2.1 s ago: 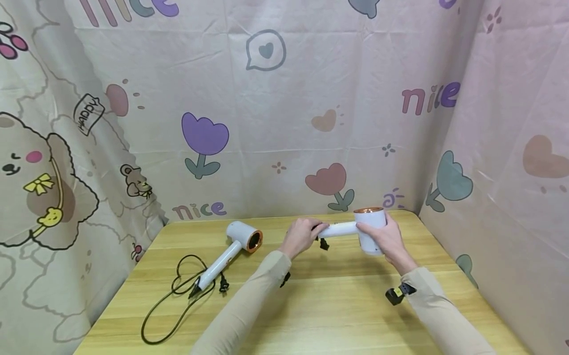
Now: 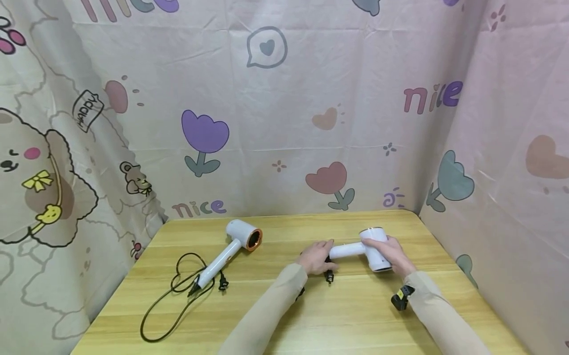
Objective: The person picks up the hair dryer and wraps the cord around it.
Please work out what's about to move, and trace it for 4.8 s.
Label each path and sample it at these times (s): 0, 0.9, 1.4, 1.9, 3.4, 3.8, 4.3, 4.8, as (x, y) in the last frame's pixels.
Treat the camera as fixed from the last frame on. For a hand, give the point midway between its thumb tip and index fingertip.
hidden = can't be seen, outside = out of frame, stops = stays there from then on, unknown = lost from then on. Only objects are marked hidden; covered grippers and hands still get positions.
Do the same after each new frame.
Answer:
left hand: (332, 257) (340, 265) (340, 267) (341, 266) (266, 251) (229, 250) (217, 252) (213, 255)
right hand: (365, 243) (375, 242) (373, 248) (374, 245) (296, 242) (264, 247) (238, 252) (239, 247)

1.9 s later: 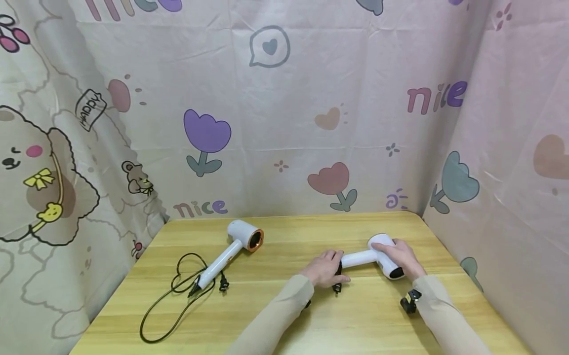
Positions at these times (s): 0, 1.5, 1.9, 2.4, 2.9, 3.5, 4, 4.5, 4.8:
white hair dryer with black cord: (234, 248) (234, 248) (234, 248) (235, 247) (240, 249) (253, 253) (262, 249) (279, 236) (292, 231)
left hand: (343, 268) (267, 251) (230, 250) (218, 253) (214, 255) (217, 256) (221, 266) (236, 244) (244, 231)
right hand: (377, 247) (298, 243) (266, 247) (239, 253) (241, 247) (252, 238) (270, 242) (286, 234) (300, 227)

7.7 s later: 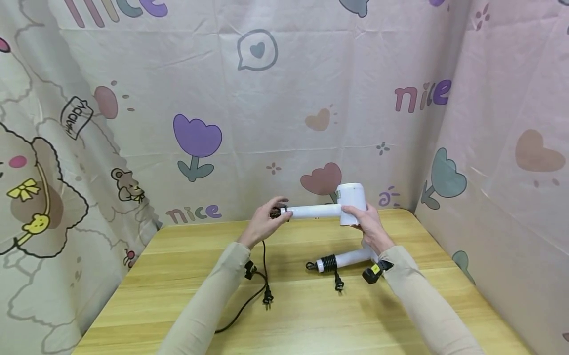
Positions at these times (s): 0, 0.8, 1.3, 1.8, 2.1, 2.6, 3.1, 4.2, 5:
white hair dryer with black cord: (331, 210) (330, 206) (332, 200) (331, 208) (334, 211) (334, 213) (337, 217) (347, 207) (343, 216)
left hand: (285, 208) (280, 204) (285, 213) (283, 216) (280, 208) (278, 198) (277, 205) (295, 228) (288, 214)
right hand: (343, 205) (342, 200) (346, 195) (345, 200) (347, 201) (347, 201) (348, 207) (359, 204) (356, 203)

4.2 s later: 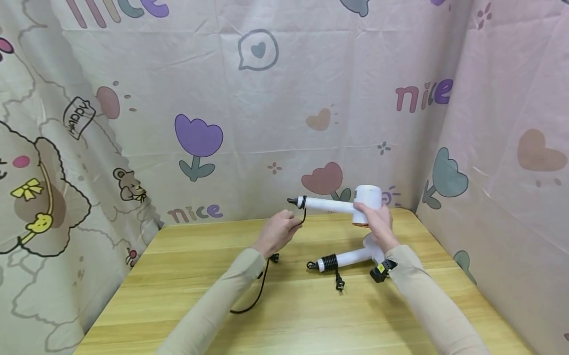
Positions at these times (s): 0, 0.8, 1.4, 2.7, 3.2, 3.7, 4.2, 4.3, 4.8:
white hair dryer with black cord: (348, 207) (344, 216) (343, 222) (354, 209) (354, 212) (344, 217) (339, 224) (340, 225) (340, 231)
left hand: (296, 228) (289, 214) (279, 202) (296, 236) (294, 229) (290, 220) (283, 215) (281, 214) (273, 217)
right hand: (360, 204) (357, 203) (353, 207) (367, 205) (367, 203) (356, 203) (348, 208) (348, 209) (347, 215)

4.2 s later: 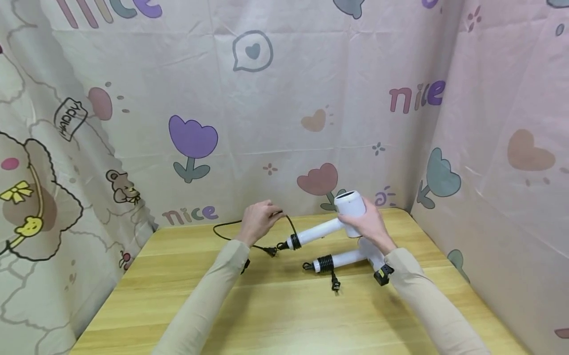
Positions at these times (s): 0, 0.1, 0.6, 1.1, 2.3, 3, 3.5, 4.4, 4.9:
white hair dryer with black cord: (334, 225) (335, 225) (335, 231) (338, 227) (344, 216) (342, 216) (341, 219) (338, 232) (344, 226)
left hand: (278, 216) (276, 215) (268, 218) (268, 221) (292, 237) (287, 224) (290, 226) (280, 213) (278, 227)
right hand: (343, 209) (343, 209) (342, 215) (346, 216) (356, 208) (354, 205) (354, 207) (345, 218) (351, 218)

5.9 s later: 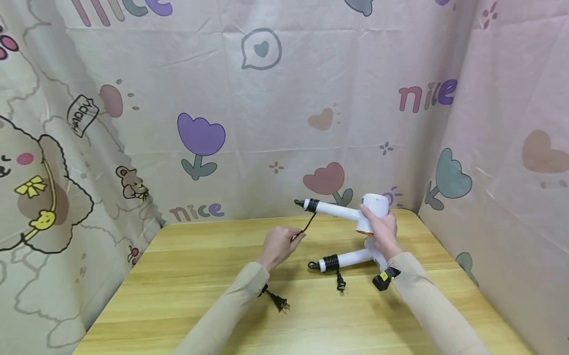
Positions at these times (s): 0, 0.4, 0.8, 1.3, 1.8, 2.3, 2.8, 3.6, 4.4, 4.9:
white hair dryer with black cord: (354, 214) (349, 215) (343, 219) (341, 224) (339, 232) (347, 234) (352, 220) (357, 211) (350, 219) (346, 226)
left hand: (299, 236) (297, 230) (294, 227) (284, 215) (279, 213) (277, 214) (283, 226) (300, 232) (296, 228) (289, 218)
right hand: (368, 207) (362, 205) (355, 205) (351, 209) (346, 215) (352, 221) (359, 215) (371, 206) (362, 203) (355, 207)

